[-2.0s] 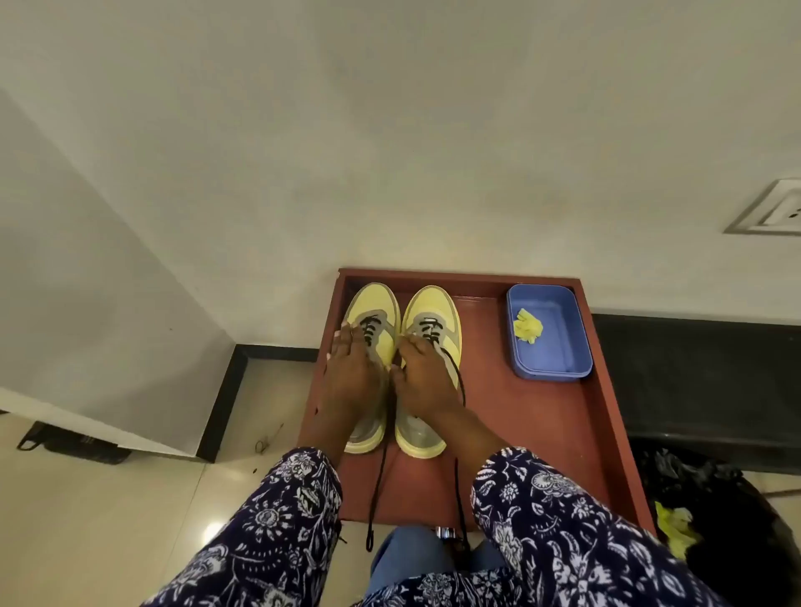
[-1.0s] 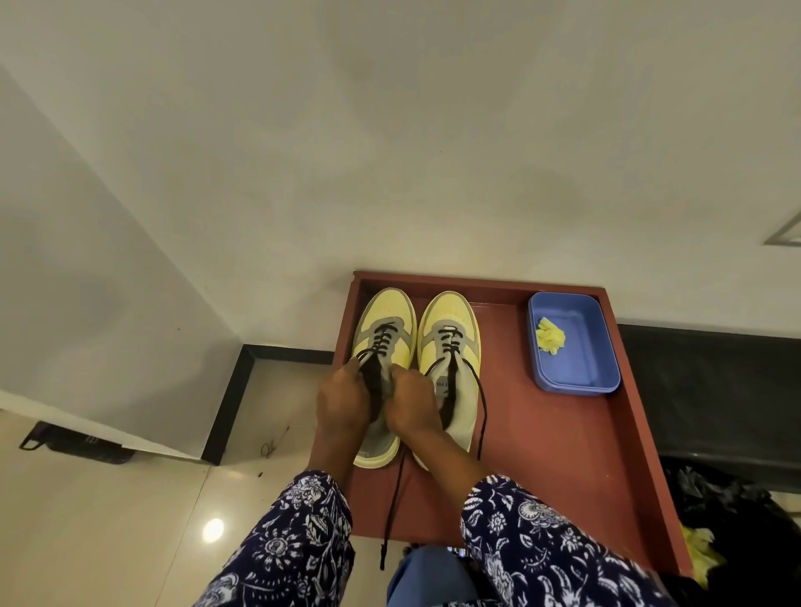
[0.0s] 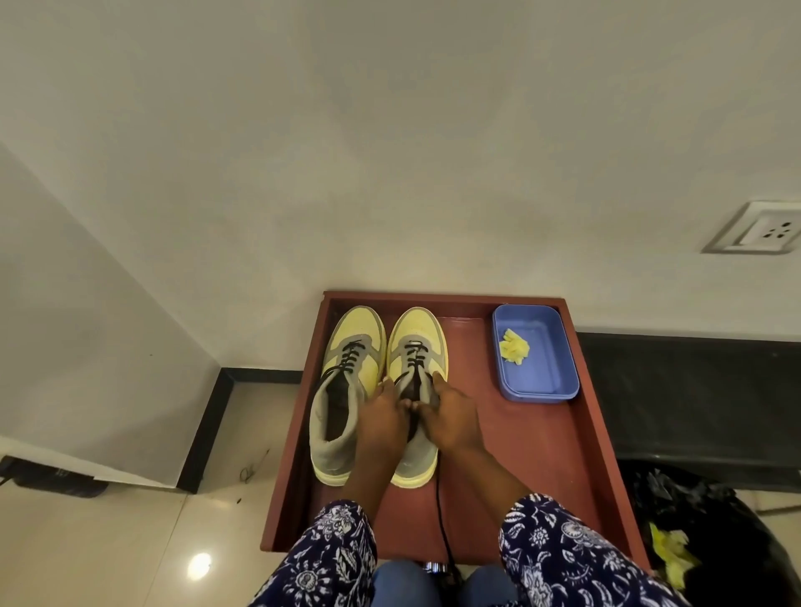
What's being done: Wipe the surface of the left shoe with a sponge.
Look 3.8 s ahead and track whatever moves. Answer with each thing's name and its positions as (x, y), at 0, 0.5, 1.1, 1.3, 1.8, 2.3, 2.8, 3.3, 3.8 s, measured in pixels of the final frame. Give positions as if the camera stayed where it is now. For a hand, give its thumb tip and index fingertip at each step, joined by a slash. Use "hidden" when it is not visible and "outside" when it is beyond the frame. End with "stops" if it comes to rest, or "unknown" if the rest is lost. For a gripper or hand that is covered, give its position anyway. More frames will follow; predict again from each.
yellow and grey sneaker: (347, 390) (347, 390) (347, 390) (347, 390) (347, 390) (348, 391) (351, 390) (370, 399) (388, 406)
yellow and grey sneaker: (416, 390) (421, 394) (466, 395) stops
left hand: (398, 394)/(393, 380) (408, 398)/(410, 394) (455, 397)/(451, 385) (458, 400)/(453, 389) (452, 387)/(448, 373) (353, 359)/(353, 340) (326, 390)/(330, 378) (344, 398)/(352, 387) (364, 404)/(367, 388)
right hand: (418, 400)/(433, 369) (437, 396)/(437, 389) (486, 397)/(484, 391) (487, 398)/(486, 392) (488, 384)/(493, 366) (390, 366)/(410, 340) (344, 394)/(346, 387) (384, 412)/(377, 393) (400, 410)/(394, 396)

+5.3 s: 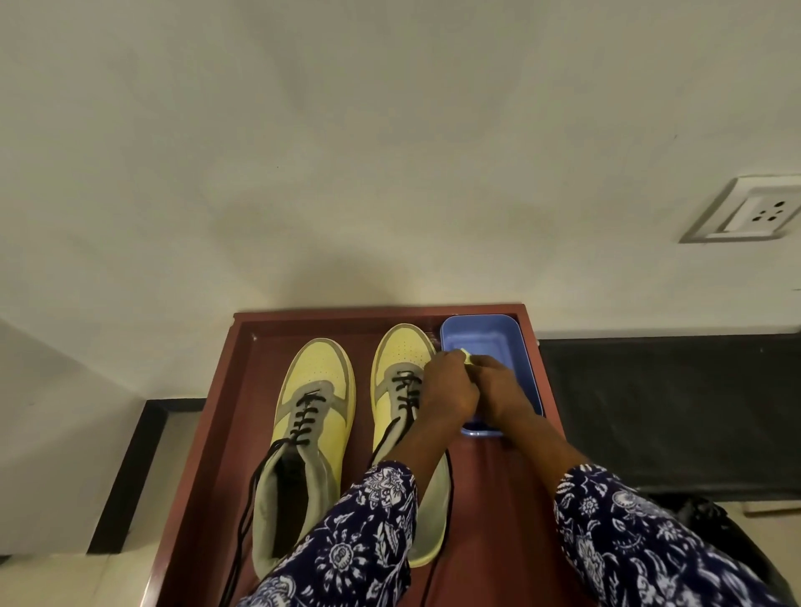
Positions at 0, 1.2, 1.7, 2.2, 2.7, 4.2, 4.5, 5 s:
yellow and grey sneaker: (303, 457) (303, 457) (306, 463) (310, 456) (306, 442) stops
small yellow sponge: (467, 358) (358, 431) (345, 460) (326, 510) (314, 427) (329, 500) (332, 508) (318, 550)
left hand: (459, 374)/(462, 358) (343, 444)/(342, 441) (270, 470)/(278, 463) (260, 494)/(261, 471) (259, 473)/(261, 456) (259, 473)/(261, 460) stops
right hand: (458, 384)/(458, 373) (336, 458)/(333, 436) (337, 472)/(342, 441) (325, 530)/(325, 492) (320, 433)/(316, 412) (322, 528)/(322, 489) (328, 522)/(326, 509) (301, 559)/(312, 545)

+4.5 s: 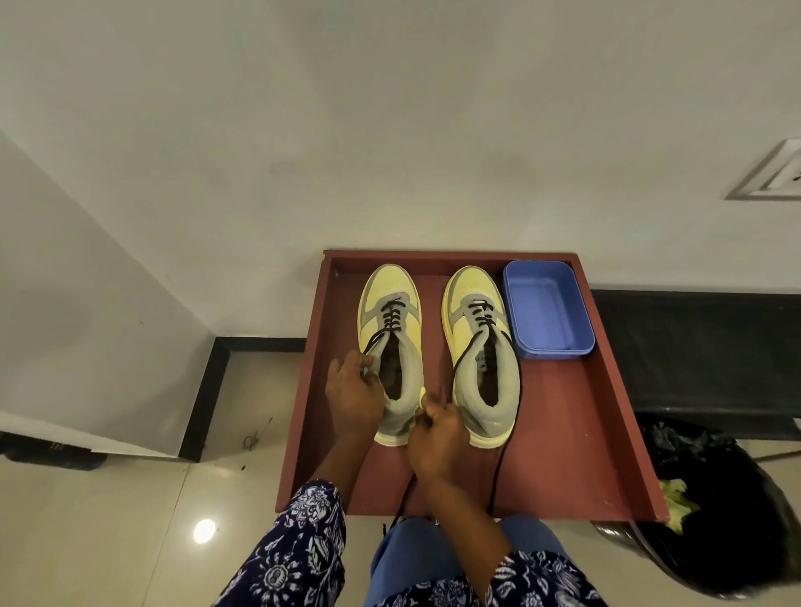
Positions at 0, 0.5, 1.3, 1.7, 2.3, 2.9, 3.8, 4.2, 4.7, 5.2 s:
small yellow sponge: (422, 402) (410, 433) (409, 439) (402, 433) (415, 419) (420, 354) (413, 364) (405, 371) (403, 425) (419, 372)
left hand: (368, 370)/(368, 361) (369, 371)/(367, 365) (371, 373)/(368, 371) (371, 373)/(369, 370) (373, 373)/(370, 365) (373, 373)/(370, 367) (358, 371)/(361, 359) (355, 374)/(359, 362) (361, 377)/(357, 373) (365, 380)/(361, 377)
right hand: (423, 409)/(417, 402) (400, 436)/(405, 429) (395, 443)/(405, 439) (393, 438)/(400, 432) (408, 420)/(409, 410) (427, 362)/(419, 345) (419, 375)/(409, 356) (410, 385)/(400, 360) (397, 433)/(398, 413) (417, 380)/(415, 361)

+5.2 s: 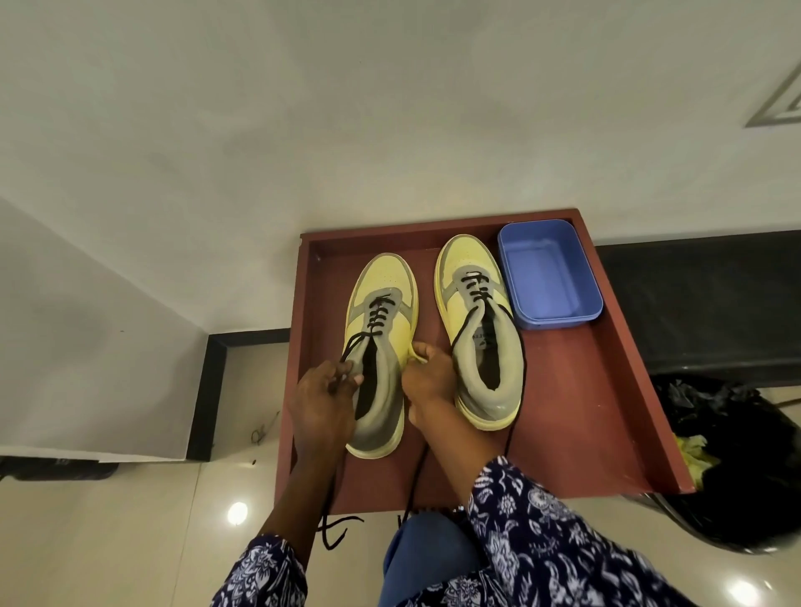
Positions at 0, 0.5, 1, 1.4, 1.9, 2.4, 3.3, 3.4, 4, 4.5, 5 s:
yellow and grey sneaker: (379, 352) (377, 351) (376, 353) (376, 352) (375, 353) (376, 351) (375, 351) (374, 351) (365, 389) stops
small yellow sponge: (414, 355) (413, 354) (411, 361) (402, 318) (395, 382) (404, 320) (404, 354) (404, 372) (399, 420) (407, 371) (397, 306)
left hand: (355, 372)/(350, 369) (357, 372)/(351, 368) (355, 371)/(352, 366) (355, 372)/(354, 372) (353, 372)/(350, 365) (356, 372)/(355, 369) (355, 373)/(355, 373) (354, 372)/(355, 374) (338, 415)/(332, 398) (362, 396)/(366, 367) (360, 386)/(368, 365)
right hand: (412, 365)/(410, 344) (411, 365)/(406, 340) (412, 368)/(406, 352) (413, 324)/(401, 307) (400, 398)/(389, 375) (413, 332)/(405, 315) (415, 371)/(400, 349) (413, 387)/(399, 363) (395, 427)/(387, 417) (405, 376)/(393, 366) (406, 313)/(394, 296)

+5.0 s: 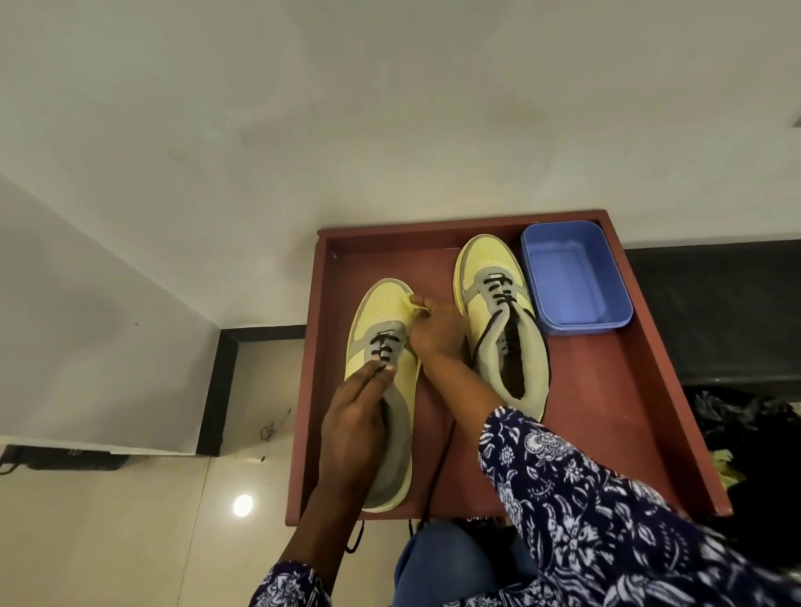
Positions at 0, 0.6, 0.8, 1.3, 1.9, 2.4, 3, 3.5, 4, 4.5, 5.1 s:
yellow and grey sneaker: (382, 388) (382, 389) (382, 388) (381, 388) (378, 389) (381, 390) (385, 397) (381, 404) stops
small yellow sponge: (416, 307) (422, 360) (422, 328) (406, 292) (405, 314) (409, 337) (424, 397) (427, 340) (421, 304) (423, 329) (385, 298)
left hand: (378, 390)/(386, 368) (374, 397)/(386, 370) (376, 396)/(388, 369) (377, 394)/(387, 367) (371, 394)/(386, 368) (372, 395)/(388, 370) (362, 396)/(382, 378) (363, 401)/(383, 398) (368, 393)/(385, 394) stops
right hand: (425, 314)/(413, 297) (428, 367)/(421, 346) (428, 337)/(422, 319) (419, 305)/(409, 281) (406, 341)/(391, 329) (416, 364)/(397, 341) (419, 410)/(406, 385) (430, 349)/(425, 327) (430, 319)/(417, 294) (428, 340)/(423, 329) (394, 305)/(383, 295)

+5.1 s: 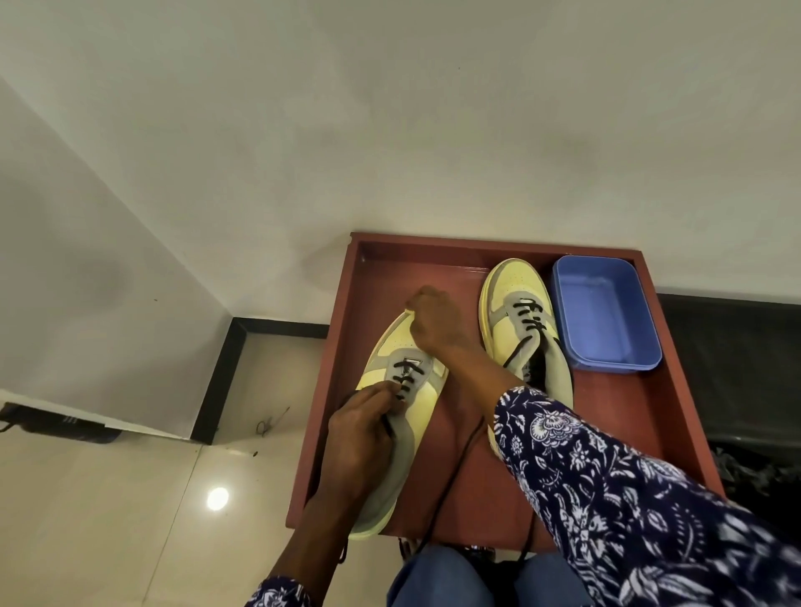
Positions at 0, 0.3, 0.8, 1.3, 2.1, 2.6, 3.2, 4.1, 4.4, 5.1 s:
small yellow sponge: (412, 308) (388, 311) (415, 309) (392, 316) (377, 332) (377, 331) (401, 306) (390, 328) (408, 307) (457, 355)
right hand: (420, 316)/(409, 304) (403, 332)/(387, 328) (432, 319)/(410, 303) (409, 345)/(381, 335) (400, 348)/(376, 350) (398, 351)/(376, 356) (420, 321)/(393, 313) (413, 362)/(388, 351) (428, 325)/(403, 314) (448, 382)/(447, 344)

